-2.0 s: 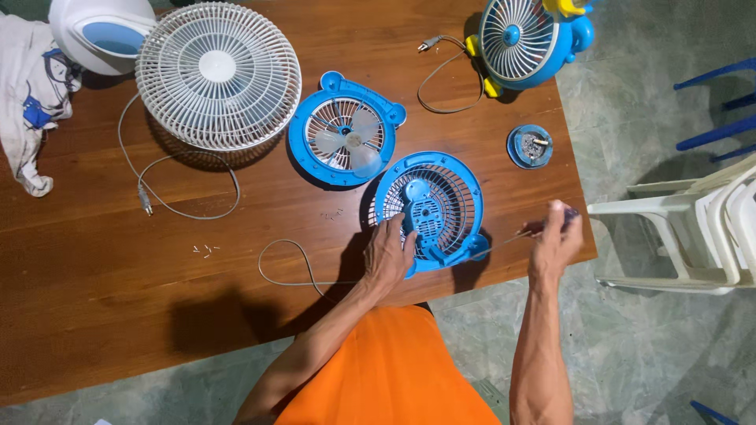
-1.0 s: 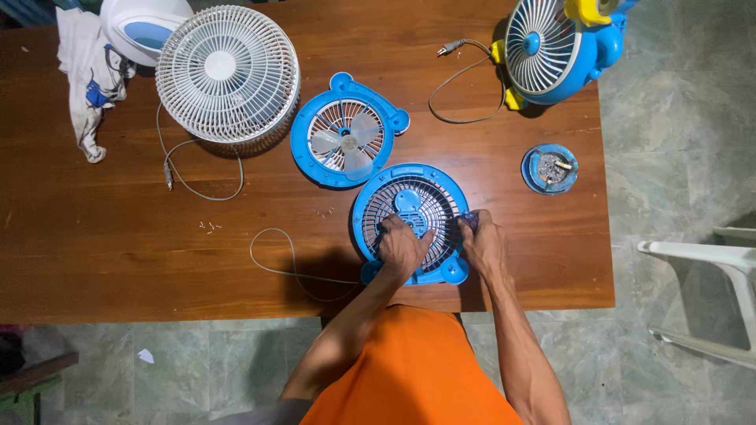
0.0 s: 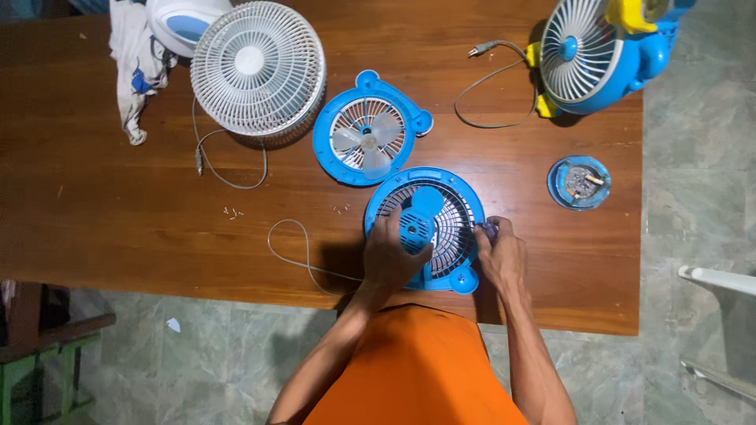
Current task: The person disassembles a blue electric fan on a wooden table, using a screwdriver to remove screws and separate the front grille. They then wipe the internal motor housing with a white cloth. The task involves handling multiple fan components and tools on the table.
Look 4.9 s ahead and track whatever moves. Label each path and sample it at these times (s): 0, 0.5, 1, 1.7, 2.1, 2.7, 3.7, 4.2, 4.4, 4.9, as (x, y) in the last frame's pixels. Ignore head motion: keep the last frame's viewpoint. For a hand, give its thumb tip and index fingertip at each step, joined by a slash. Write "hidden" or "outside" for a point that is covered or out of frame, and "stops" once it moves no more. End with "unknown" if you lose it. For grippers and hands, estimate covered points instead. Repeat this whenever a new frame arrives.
blue rear fan housing with motor: (425, 227) (414, 226) (403, 228) (383, 230) stops
small blue slotted motor cover: (419, 221) (322, 226) (289, 229) (282, 227) (282, 226) (285, 229) (316, 236) (300, 235) stops
purple-handled screwdriver: (490, 238) (473, 235) (445, 249) hidden hidden (315, 267) (327, 251) (333, 251) stops
left hand: (431, 246)/(397, 207) (345, 243)/(303, 217) (315, 244)/(281, 226) (307, 240)/(276, 229) (312, 245)/(270, 220) (305, 245)/(276, 221) (297, 235)/(316, 254) (294, 239)/(292, 236) (301, 246)/(295, 230) (301, 243)/(296, 228)
right hand: (478, 227)/(490, 221) (460, 222)/(473, 216) (450, 225)/(446, 233) (335, 257)/(347, 257) (306, 269)/(322, 274) (305, 261)/(322, 263) (321, 247)/(331, 243) stops

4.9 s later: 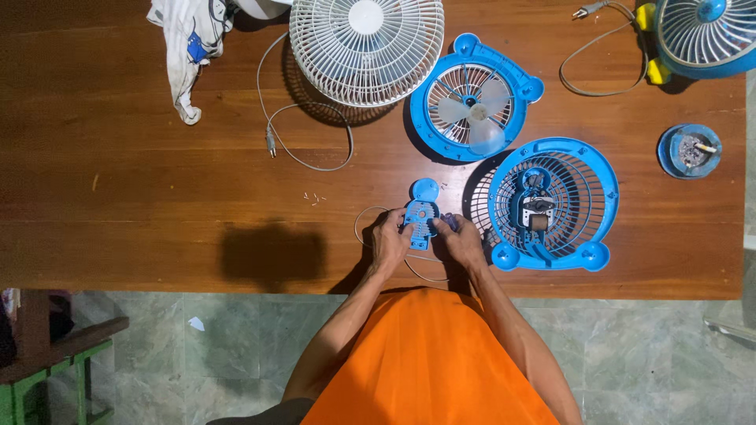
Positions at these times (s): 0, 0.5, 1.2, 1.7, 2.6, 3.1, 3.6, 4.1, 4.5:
purple-handled screwdriver: (454, 229) (452, 226) (450, 222) (453, 230) hidden hidden (474, 238) stops
white cloth with blue patch: (189, 44) (189, 44) (189, 44) (189, 44) (189, 44) (189, 44) (189, 44) outside outside
left hand: (412, 224)/(403, 208) (408, 223)/(400, 209) (405, 220)/(398, 210) (414, 223)/(407, 213) (392, 210)/(388, 208) (325, 234)/(320, 229) (257, 210)/(251, 207) (200, 88)/(193, 86) (224, 52)/(208, 46)
right hand: (435, 221)/(440, 224) (452, 211)/(452, 220) (449, 224)/(451, 211) (448, 231)/(451, 214) (432, 223)/(430, 205) (396, 204)/(390, 201) (342, 181)/(340, 180) (266, 130)/(271, 133) (266, 113)/(274, 116)

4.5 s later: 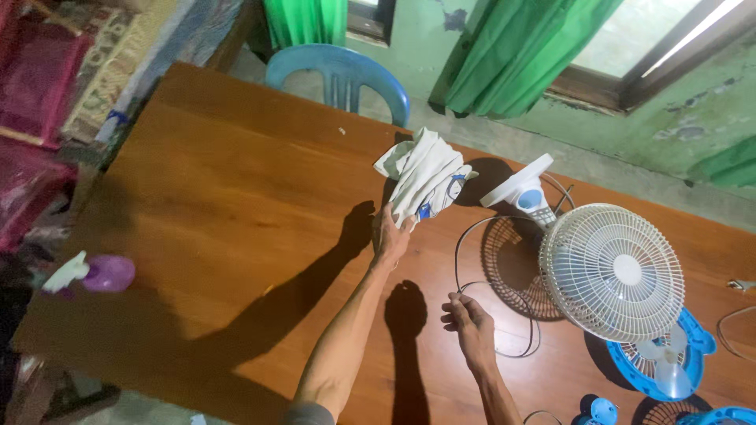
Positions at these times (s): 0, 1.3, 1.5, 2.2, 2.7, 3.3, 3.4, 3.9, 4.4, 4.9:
blue rear fan housing with motor: (721, 419) (721, 419) (721, 419) (721, 419) (721, 419) (721, 419) (721, 419) outside outside outside
white cloth with blue patch: (425, 177) (503, 306) outside outside outside outside outside outside outside outside
left hand: (412, 218)/(392, 203) (509, 315)/(503, 284) outside outside outside outside outside outside outside outside
right hand: (455, 301)/(450, 297) (505, 311)/(489, 290) outside/(554, 423) outside outside outside outside outside outside outside

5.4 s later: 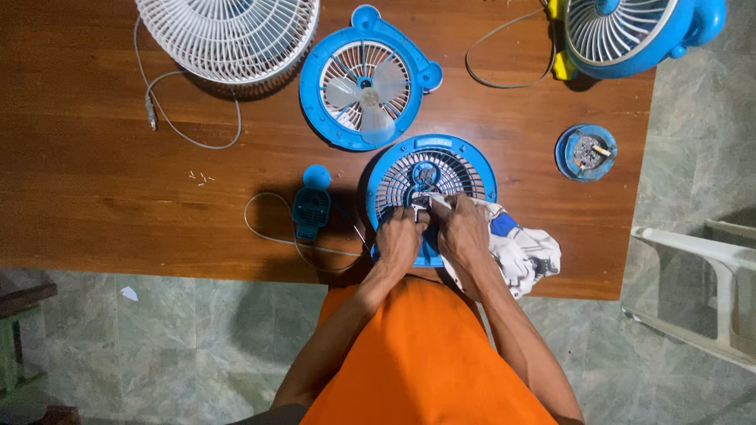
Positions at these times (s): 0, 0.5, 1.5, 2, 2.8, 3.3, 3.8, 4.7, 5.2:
white cloth with blue patch: (506, 244) (508, 243) (507, 247) (506, 250) (503, 250) (502, 252) (504, 252) (513, 248) (487, 251)
left hand: (423, 227)/(415, 221) (425, 228)/(413, 219) (424, 229)/(413, 222) (420, 228)/(411, 221) (410, 224)/(409, 220) (409, 226)/(409, 222) (411, 227)/(409, 220) (385, 190)/(366, 175) (395, 167)/(389, 155)
right hand: (445, 223)/(432, 206) (447, 209)/(436, 193) (439, 228)/(432, 214) (434, 230)/(425, 213) (423, 231)/(417, 209) (419, 228)/(416, 204) (421, 235)/(417, 211) (461, 214)/(457, 202) (446, 186)/(448, 176)

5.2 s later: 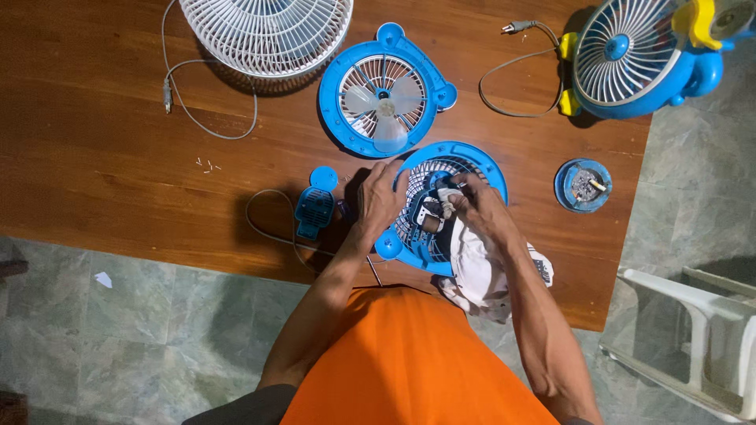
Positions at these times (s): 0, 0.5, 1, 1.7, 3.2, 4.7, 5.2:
white cloth with blue patch: (487, 262) (473, 260) (475, 261) (472, 260) (487, 267) (519, 266) (517, 264)
left hand: (406, 172)/(401, 161) (425, 170)/(420, 158) (426, 169)/(423, 159) (428, 169)/(424, 156) (408, 176)/(400, 165) (404, 178)/(395, 172) (402, 179)/(395, 174)
right hand: (453, 196)/(455, 187) (446, 203)/(447, 201) (446, 208)/(442, 198) (444, 204)/(437, 196) (475, 215)/(466, 200) (453, 237)/(449, 230) (454, 234)/(452, 228)

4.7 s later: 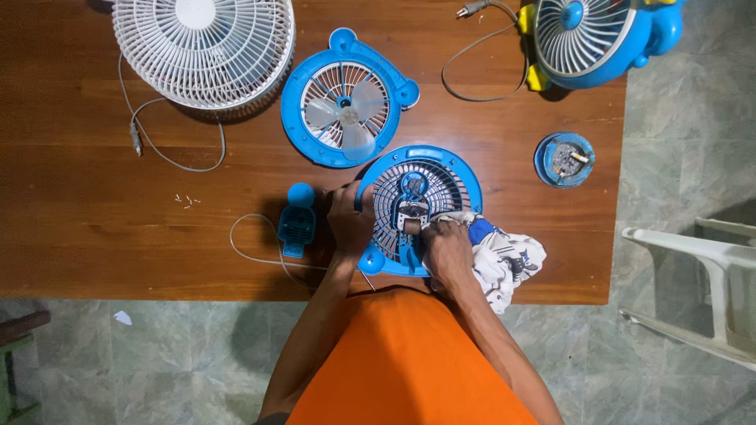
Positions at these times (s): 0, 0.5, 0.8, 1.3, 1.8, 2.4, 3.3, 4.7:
white cloth with blue patch: (500, 257) (498, 255) (495, 254) (485, 253) (486, 252) (486, 253) (485, 257) (496, 254)
right hand: (431, 238)/(427, 230) (431, 234)/(429, 228) (422, 223)/(431, 220) (412, 216)/(417, 214) (411, 212)/(422, 217) (411, 214)/(420, 214) (415, 210)/(427, 218) (422, 233)/(425, 227)

